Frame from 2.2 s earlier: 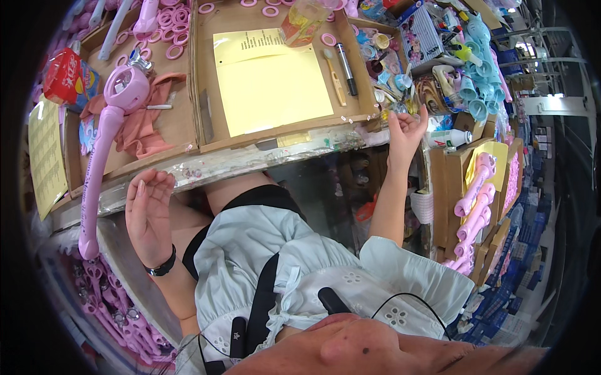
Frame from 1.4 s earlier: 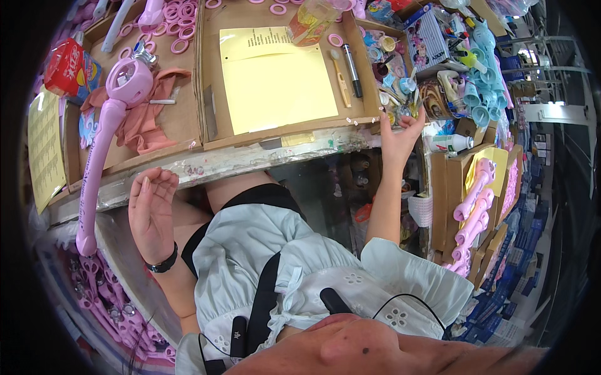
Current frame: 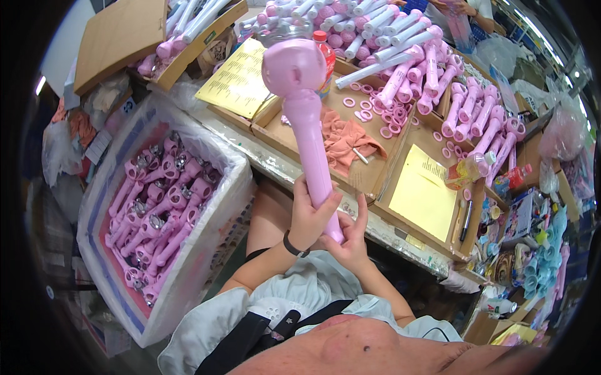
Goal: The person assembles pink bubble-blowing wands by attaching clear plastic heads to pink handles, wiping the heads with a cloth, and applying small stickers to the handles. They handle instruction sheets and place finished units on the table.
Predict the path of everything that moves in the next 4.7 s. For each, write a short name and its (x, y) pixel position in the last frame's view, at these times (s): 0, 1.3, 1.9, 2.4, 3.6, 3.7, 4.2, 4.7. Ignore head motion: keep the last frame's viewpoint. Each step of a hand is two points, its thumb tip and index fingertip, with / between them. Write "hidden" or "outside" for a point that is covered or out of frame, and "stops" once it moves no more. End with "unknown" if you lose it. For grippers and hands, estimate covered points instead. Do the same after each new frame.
pink bubble wand: (308, 131) (290, 189) (298, 198) hidden (299, 197) (299, 197) (297, 199) (295, 210)
clear printed label sticker: hidden (376, 206) (349, 202) (346, 200) (345, 199) (345, 200) (344, 203) (345, 206)
left hand: (336, 188)/(319, 171) (303, 190)/(303, 170) (304, 197)/(302, 174) unknown
right hand: (319, 240)/(363, 194) (395, 207)/(398, 206) (363, 201)/(368, 196) (361, 200)/(365, 196) (359, 200)/(364, 196) (360, 201)/(364, 196) (358, 204)/(363, 198) (338, 211)/(365, 197)

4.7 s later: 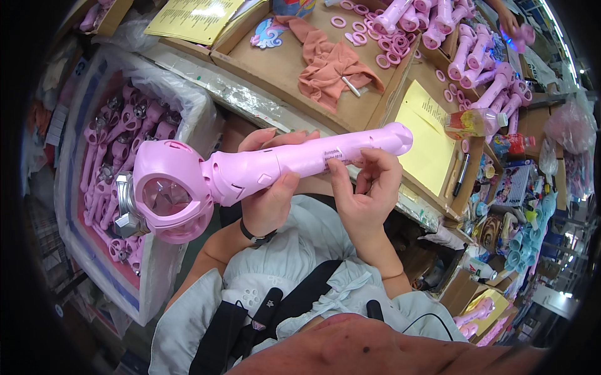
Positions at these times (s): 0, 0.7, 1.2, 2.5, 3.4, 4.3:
pink bubble wand: (268, 169) (299, 78) (327, 71) (327, 100) (326, 132) (334, 136)
clear printed label sticker: (334, 158) (330, 148) (331, 143) (334, 154) hidden hidden
small metal blade: hidden hidden hidden (401, 190) (392, 197) (358, 117)
left hand: (289, 175)/(271, 126) (297, 103)/(307, 70) (293, 103)/(318, 66) (297, 138)/(358, 138) (300, 128)/(340, 144) (337, 151)/(338, 147)
right hand: (325, 165)/(362, 148) (322, 188)/(333, 158) (300, 186)/(319, 161) (303, 213)/(303, 189) (385, 200)/(397, 189) (361, 125)/(364, 116)

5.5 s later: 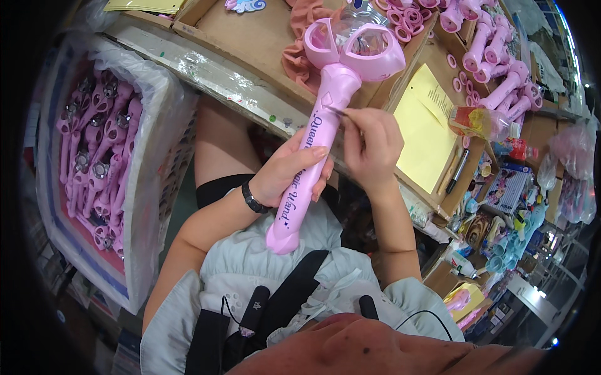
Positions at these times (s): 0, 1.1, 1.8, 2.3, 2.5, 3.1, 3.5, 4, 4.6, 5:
small metal blade: (335, 111) (353, 101) (343, 108) (346, 110) (350, 100) (340, 122) (341, 120) (337, 125) (336, 126) (340, 121)
left hand: (323, 149)/(327, 140) (325, 148)/(329, 140) (327, 150)/(330, 141) (325, 152)/(330, 135) (324, 151)/(331, 134) (336, 157)/(333, 133) stops
right hand: (352, 120)/(353, 113) (352, 119)/(353, 112) (353, 120)/(355, 113) (357, 117)/(360, 109) (355, 117)/(358, 111) (355, 136)/(357, 128) (349, 135)/(353, 128) stops

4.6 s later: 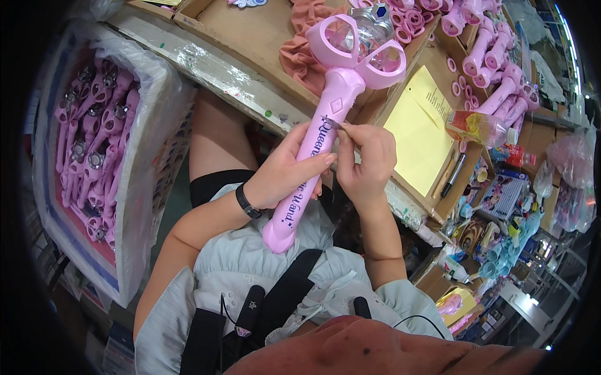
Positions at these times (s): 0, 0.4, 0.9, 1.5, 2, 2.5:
small metal blade: (332, 124) (336, 119) (384, 113) (331, 110) (348, 102) (332, 112)
left hand: (333, 157)/(327, 129) (332, 157)/(327, 129) (313, 146)/(328, 134) stops
right hand: (344, 134)/(346, 128) (346, 134)/(349, 128) (382, 124)/(388, 119) (350, 121)/(352, 114) stops

